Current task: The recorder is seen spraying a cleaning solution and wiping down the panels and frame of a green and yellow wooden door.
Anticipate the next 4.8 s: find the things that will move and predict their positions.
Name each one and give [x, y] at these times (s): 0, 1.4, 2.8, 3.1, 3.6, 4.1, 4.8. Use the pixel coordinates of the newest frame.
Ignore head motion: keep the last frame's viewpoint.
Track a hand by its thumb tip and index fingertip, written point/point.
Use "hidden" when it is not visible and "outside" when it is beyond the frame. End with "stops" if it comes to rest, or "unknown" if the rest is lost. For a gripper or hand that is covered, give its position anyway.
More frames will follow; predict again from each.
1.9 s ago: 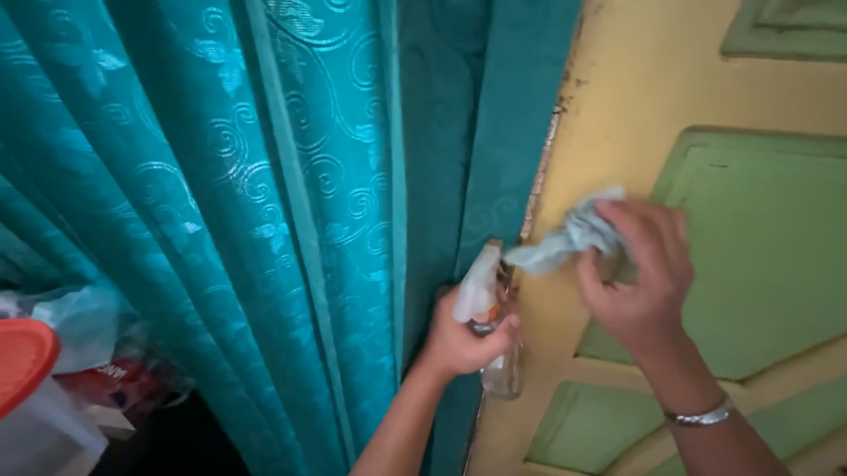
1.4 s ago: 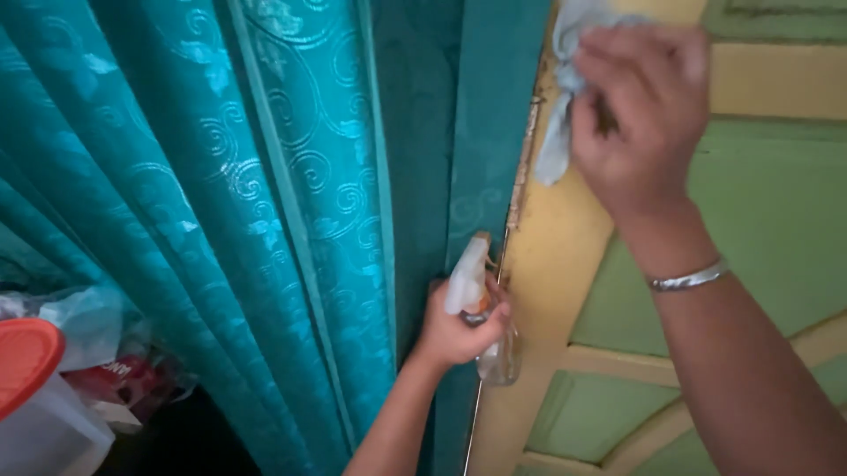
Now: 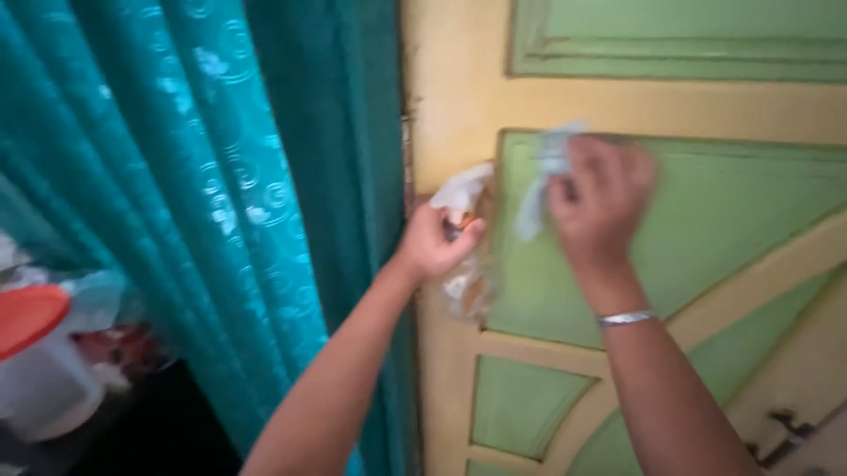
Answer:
clear spray bottle with white trigger head: [464, 245] [468, 241] [506, 265] [472, 236] [496, 199] [450, 183] [459, 183]
crumpled light blue cleaning cloth: [551, 172] [673, 170] [675, 188] [659, 183] [581, 83] [612, 141] [630, 132]
left hand: [479, 227]/[475, 201] [474, 212]/[474, 181] [532, 242]/[542, 199] [498, 216]/[506, 186] [513, 163]/[524, 114] [475, 137]/[503, 90] [488, 136]/[512, 96]
right hand: [551, 177]/[555, 150] [683, 187]/[691, 158] [671, 194]/[701, 164] [657, 192]/[688, 159] [580, 107]/[588, 50] [620, 137]/[634, 109] [644, 138]/[631, 106]

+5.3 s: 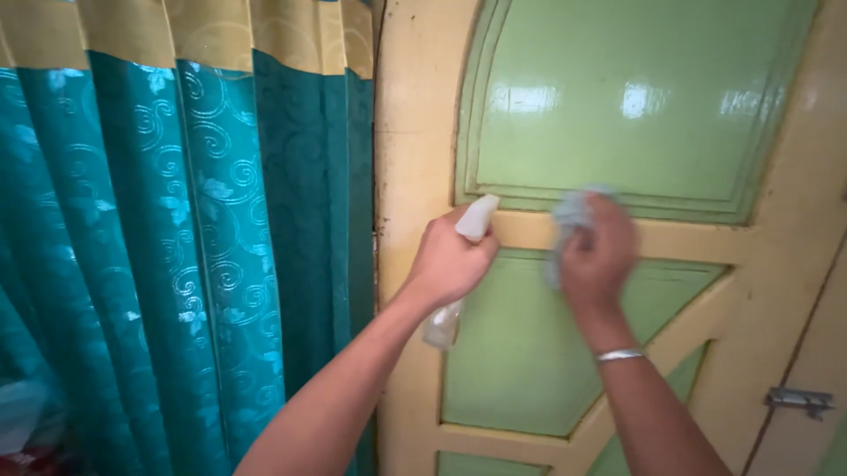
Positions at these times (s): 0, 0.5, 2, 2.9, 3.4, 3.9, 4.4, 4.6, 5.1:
clear spray bottle with white trigger head: [454, 278] [471, 278] [492, 276] [470, 282] [469, 283] [427, 273] [420, 281] [418, 282] [411, 284]
crumpled light blue cleaning cloth: [572, 222] [625, 224] [705, 216] [687, 217] [641, 214] [492, 201] [559, 182] [544, 189] [450, 152]
left hand: [489, 239]/[485, 236] [499, 239]/[501, 215] [510, 234]/[506, 218] [491, 245]/[494, 232] [486, 240]/[489, 232] [440, 231]/[440, 222] [437, 243]/[435, 233] [433, 242]/[432, 233] [427, 249]/[429, 233]
right hand: [575, 231]/[568, 204] [652, 218]/[651, 201] [698, 219]/[707, 199] [704, 225]/[710, 201] [650, 222]/[653, 198] [498, 218]/[491, 200] [560, 193]/[551, 175] [543, 213]/[535, 189] [464, 159]/[447, 153]

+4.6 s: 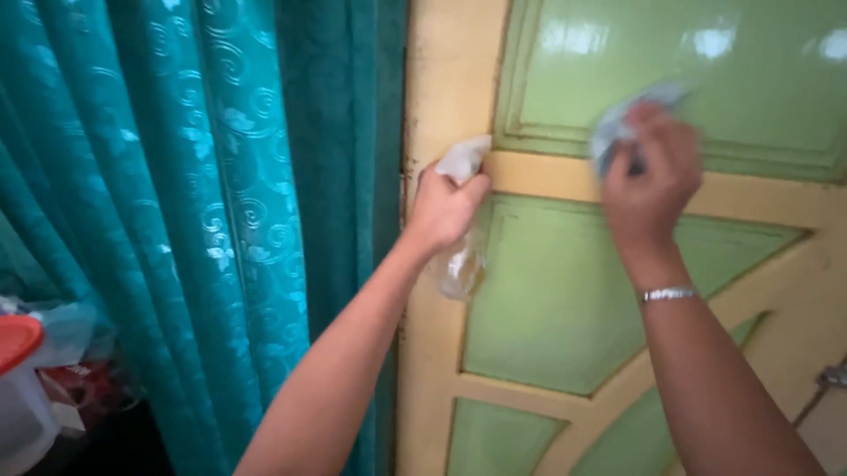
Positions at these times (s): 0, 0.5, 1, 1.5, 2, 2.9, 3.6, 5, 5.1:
clear spray bottle with white trigger head: [462, 225] [455, 227] [453, 227] [454, 230] [455, 231] [461, 233] [470, 234] [834, 418] outside
crumpled light blue cleaning cloth: [625, 124] [513, 73] [499, 102] [501, 49] [524, 150] [795, 166] outside outside outside
left hand: [483, 182]/[482, 171] [475, 190]/[478, 172] [477, 187]/[476, 176] [474, 190]/[476, 180] [478, 192]/[477, 184] [478, 193]/[483, 176] [481, 194]/[490, 176] [837, 378]/[817, 289] outside/[833, 308]
right hand: [617, 153]/[613, 123] [529, 83]/[510, 75] [515, 107]/[503, 102] [529, 45]/[510, 33] [552, 149]/[535, 146] [821, 191]/[802, 169] [840, 193]/outside outside outside

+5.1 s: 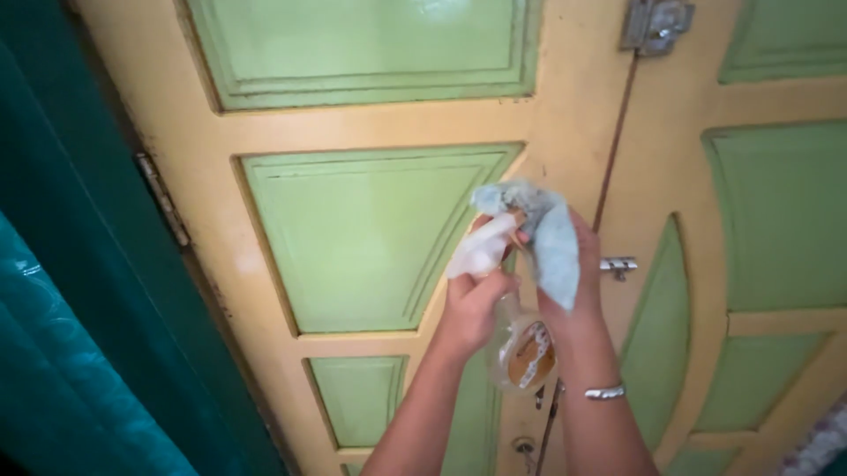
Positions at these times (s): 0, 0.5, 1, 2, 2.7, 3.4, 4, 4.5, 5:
clear spray bottle with white trigger head: [510, 307] [499, 275] [553, 334] [715, 339] [737, 378] [708, 383] [643, 389] [576, 380] [610, 352]
crumpled light blue cleaning cloth: [540, 230] [473, 206] [540, 250] [615, 80] [635, 72] [578, 192] [475, 280] [541, 319] [557, 311]
left hand: [506, 281]/[498, 213] [506, 249]/[490, 208] [530, 352]/[535, 216] [616, 110]/[624, 67] [640, 96]/[617, 39] [585, 192]/[548, 158] [487, 300]/[463, 274] [547, 345]/[538, 299] [530, 320]/[528, 310]
right hand: [553, 219]/[538, 206] [517, 271]/[515, 238] [520, 344]/[567, 259] [695, 306]/[698, 258] [715, 357]/[710, 306] [686, 362]/[676, 315] [624, 373]/[628, 329] [566, 362]/[568, 321] [609, 319]/[606, 289]

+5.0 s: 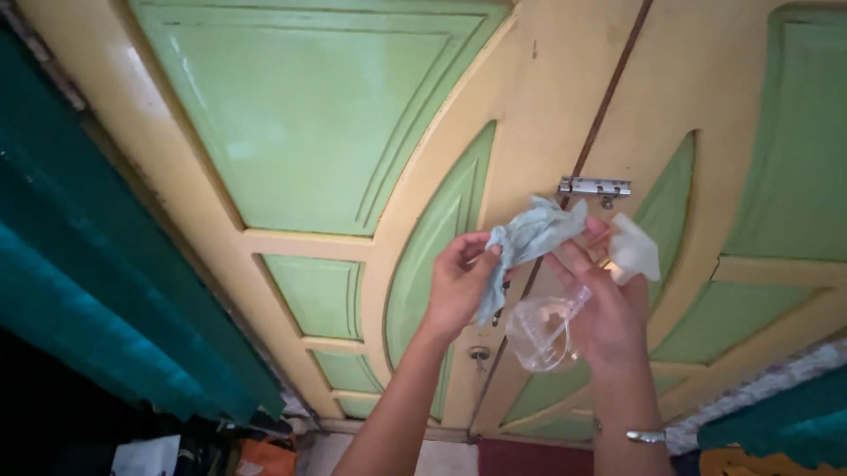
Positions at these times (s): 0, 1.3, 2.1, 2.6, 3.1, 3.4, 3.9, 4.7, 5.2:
clear spray bottle with white trigger head: [576, 301] [578, 310] [588, 331] [631, 345] [582, 327] [580, 332] [605, 334] [608, 325] [574, 331]
crumpled light blue cleaning cloth: [527, 243] [533, 282] [522, 254] [472, 262] [523, 297] [516, 288] [530, 314] [529, 296] [548, 265]
left hand: [495, 249]/[496, 236] [514, 269]/[516, 264] [480, 253]/[472, 240] [472, 258]/[457, 230] [506, 269]/[522, 277] [477, 248]/[498, 250] [482, 235]/[473, 222] [505, 251]/[513, 262] [545, 265]/[526, 247]
right hand: [585, 263]/[592, 225] [582, 280]/[592, 249] [578, 301]/[579, 255] [612, 328]/[619, 258] [557, 308]/[554, 253] [559, 307]/[562, 269] [595, 321]/[588, 267] [610, 292]/[606, 263] [598, 291]/[577, 245]

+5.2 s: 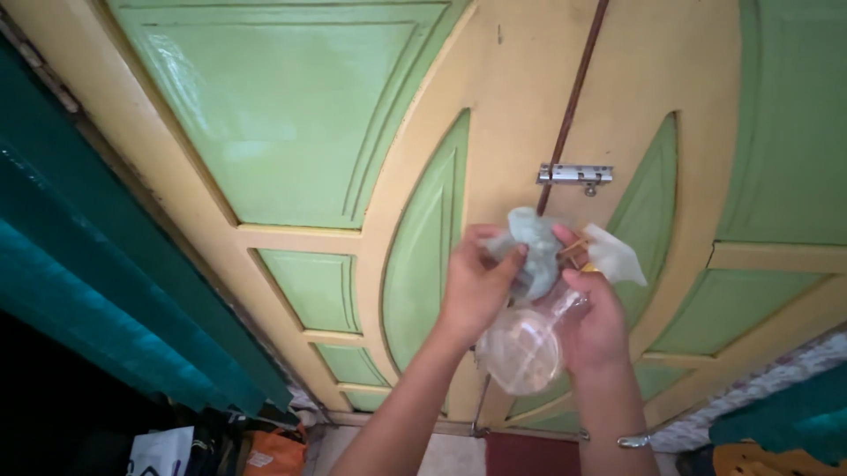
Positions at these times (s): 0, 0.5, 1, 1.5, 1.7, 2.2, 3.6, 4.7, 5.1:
clear spray bottle with white trigger head: [553, 315] [564, 282] [510, 254] [513, 268] [499, 257] [513, 277] [528, 214] stops
crumpled light blue cleaning cloth: [528, 251] [557, 223] [531, 240] [574, 228] [601, 137] [567, 161] [647, 153] [689, 116] [735, 93]
left hand: [524, 251]/[507, 235] [555, 337]/[555, 254] [523, 279]/[512, 237] [525, 285]/[525, 248] [516, 255]/[510, 238] [525, 268]/[521, 255] [549, 211]/[536, 173] [546, 212]/[534, 174] [542, 215]/[527, 178]
right hand: [575, 276]/[556, 231] [558, 259]/[582, 223] [566, 227]/[563, 203] [605, 227]/[603, 217] [615, 171]/[610, 154] [586, 191]/[568, 176] [631, 190]/[617, 169] [672, 153]/[660, 134] [697, 130]/[712, 95]

